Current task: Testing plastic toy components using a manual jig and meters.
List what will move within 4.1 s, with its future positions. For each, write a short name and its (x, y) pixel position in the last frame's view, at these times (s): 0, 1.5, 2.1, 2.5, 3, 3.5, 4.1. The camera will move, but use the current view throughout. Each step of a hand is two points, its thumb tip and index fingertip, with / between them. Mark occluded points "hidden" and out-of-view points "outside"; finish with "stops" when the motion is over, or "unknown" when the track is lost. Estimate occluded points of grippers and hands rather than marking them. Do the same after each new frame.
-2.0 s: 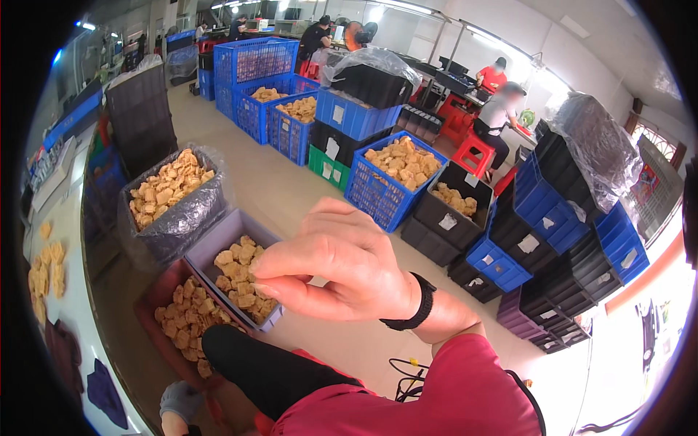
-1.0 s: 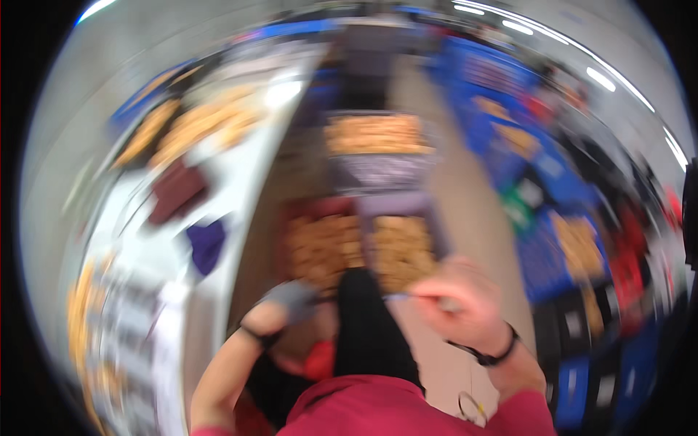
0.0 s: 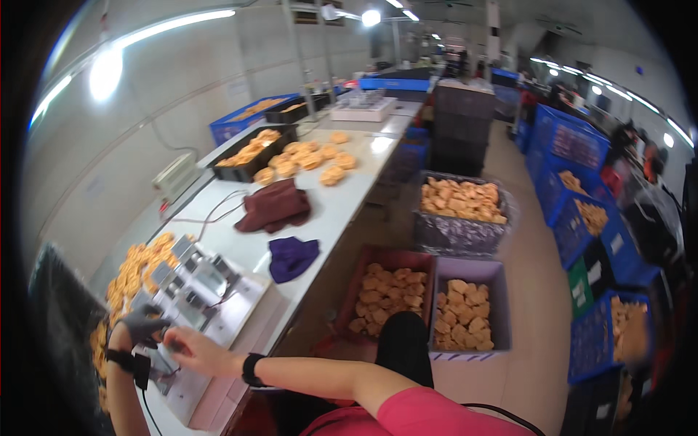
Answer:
left hand: (167, 320)/(163, 319) (352, 358)/(355, 318) (341, 379)/(340, 352) (233, 423)/(221, 415) (213, 430)/(199, 422) (209, 430)/(199, 422) outside/(197, 422)
right hand: (177, 356)/(169, 341) (584, 322)/(579, 325) (469, 358)/(466, 359) (363, 281)/(358, 277) (305, 267)/(305, 258) (299, 271)/(299, 263) (299, 276)/(294, 271)

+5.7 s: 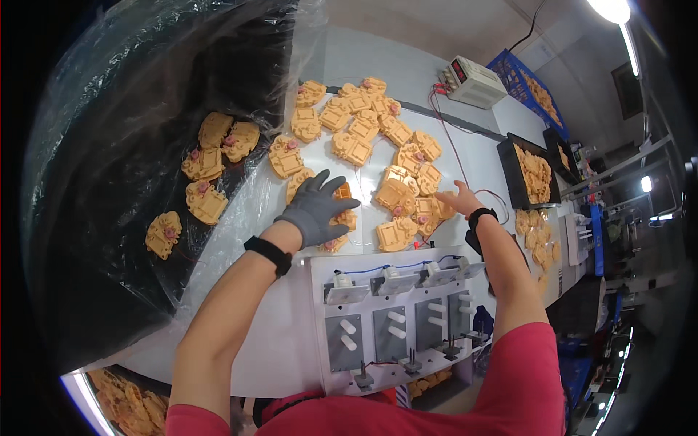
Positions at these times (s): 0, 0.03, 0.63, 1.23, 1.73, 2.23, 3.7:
yellow toy gearbox: (426, 145) (426, 145) (426, 145) (397, 119) (413, 140) hidden hidden
bunch of yellow toy gearboxes: (412, 207) (412, 207) (332, 208) hidden hidden hidden hidden
yellow gearbox with pink gear: (300, 187) (299, 188) (243, 205) (234, 308) (231, 311) (235, 303) hidden
left hand: (341, 228)/(353, 201) (341, 229)/(352, 203) (269, 240)/(269, 221) (231, 334)/(219, 309) (240, 331)/(213, 307) (208, 346)/(185, 338) (235, 319)/(189, 304)
right hand: (437, 197)/(458, 181) (433, 196)/(453, 181) (338, 202)/(359, 179) (386, 134)/(406, 112) (320, 194)/(329, 159) (258, 157)/(254, 125) unknown

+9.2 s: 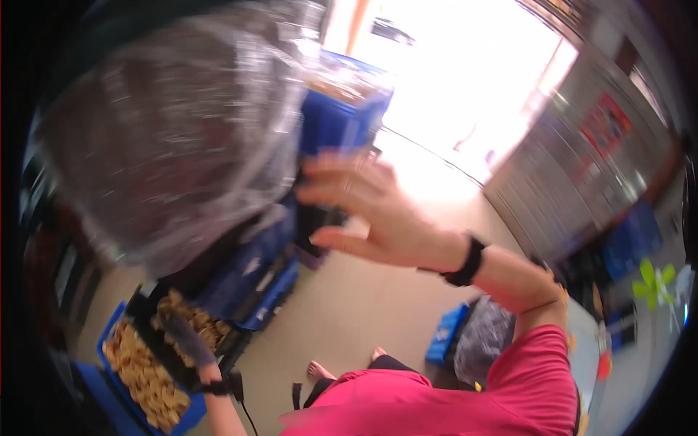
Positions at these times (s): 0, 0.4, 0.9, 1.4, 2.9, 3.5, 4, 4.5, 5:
yellow toy gearbox: hidden hidden hidden hidden outside outside outside (572, 423) (581, 400)
yellow gearbox with pink gear: hidden hidden hidden hidden outside outside outside (584, 427) (589, 414)
left hand: (187, 316)/(169, 306) (283, 363)/(276, 356) (363, 326)/(362, 321) (509, 362)/(507, 360) (571, 384)/(576, 378) (568, 375)/(574, 370) stops
right hand: (330, 235)/(321, 194) (484, 342)/(483, 341) outside outside unknown

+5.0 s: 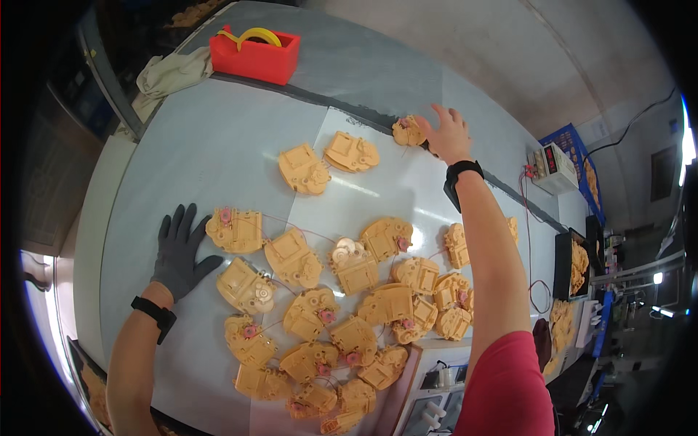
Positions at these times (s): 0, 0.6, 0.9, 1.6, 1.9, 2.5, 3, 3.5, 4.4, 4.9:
yellow toy gearbox: (351, 152) (351, 152) (351, 152) (351, 152) (351, 152) (293, 218) (272, 230) stops
yellow gearbox with pink gear: (408, 131) (408, 131) (408, 131) (408, 131) (377, 135) (356, 184) (328, 252) stops
yellow gearbox with pink gear: (436, 145) (422, 176) (407, 207) (407, 207) (407, 207) hidden hidden hidden hidden hidden
yellow toy gearbox: (511, 230) (511, 230) (511, 230) (426, 222) hidden hidden hidden hidden hidden hidden
bunch of yellow toy gearboxes: (454, 305) (454, 305) (454, 305) (454, 305) (454, 305) (454, 305) (454, 305) (433, 292) (397, 295) (397, 295)
right hand: (418, 120)/(433, 112) (398, 187)/(404, 180) (459, 187)/(464, 179) (415, 239)/(430, 209) (383, 162)/(391, 149) (283, 222)/(288, 185) (489, 271)/(498, 262) (453, 294)/(461, 276) (552, 386)/(549, 374) outside

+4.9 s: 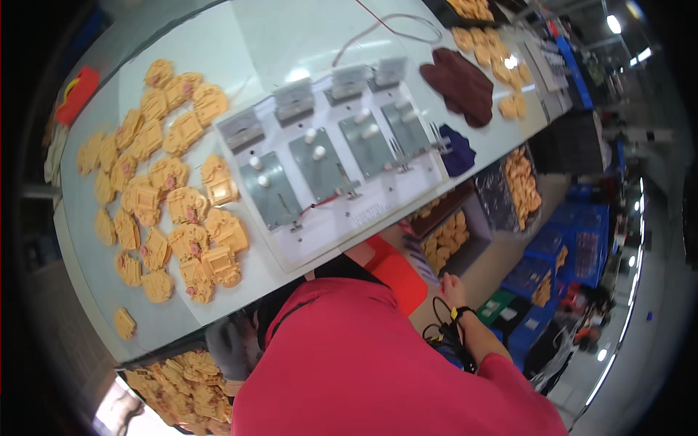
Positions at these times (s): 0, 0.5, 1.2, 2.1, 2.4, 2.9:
left hand: (234, 328)/(224, 320) (268, 318)/(264, 313) (320, 269)/(311, 262) (321, 242)/(322, 236) (308, 252)/(311, 247) (330, 340)/(336, 334)
right hand: (447, 271)/(443, 277) (398, 290)/(397, 287) (435, 257)/(435, 255) (444, 254)/(440, 251) (432, 262)/(426, 259) (426, 285)/(422, 277)

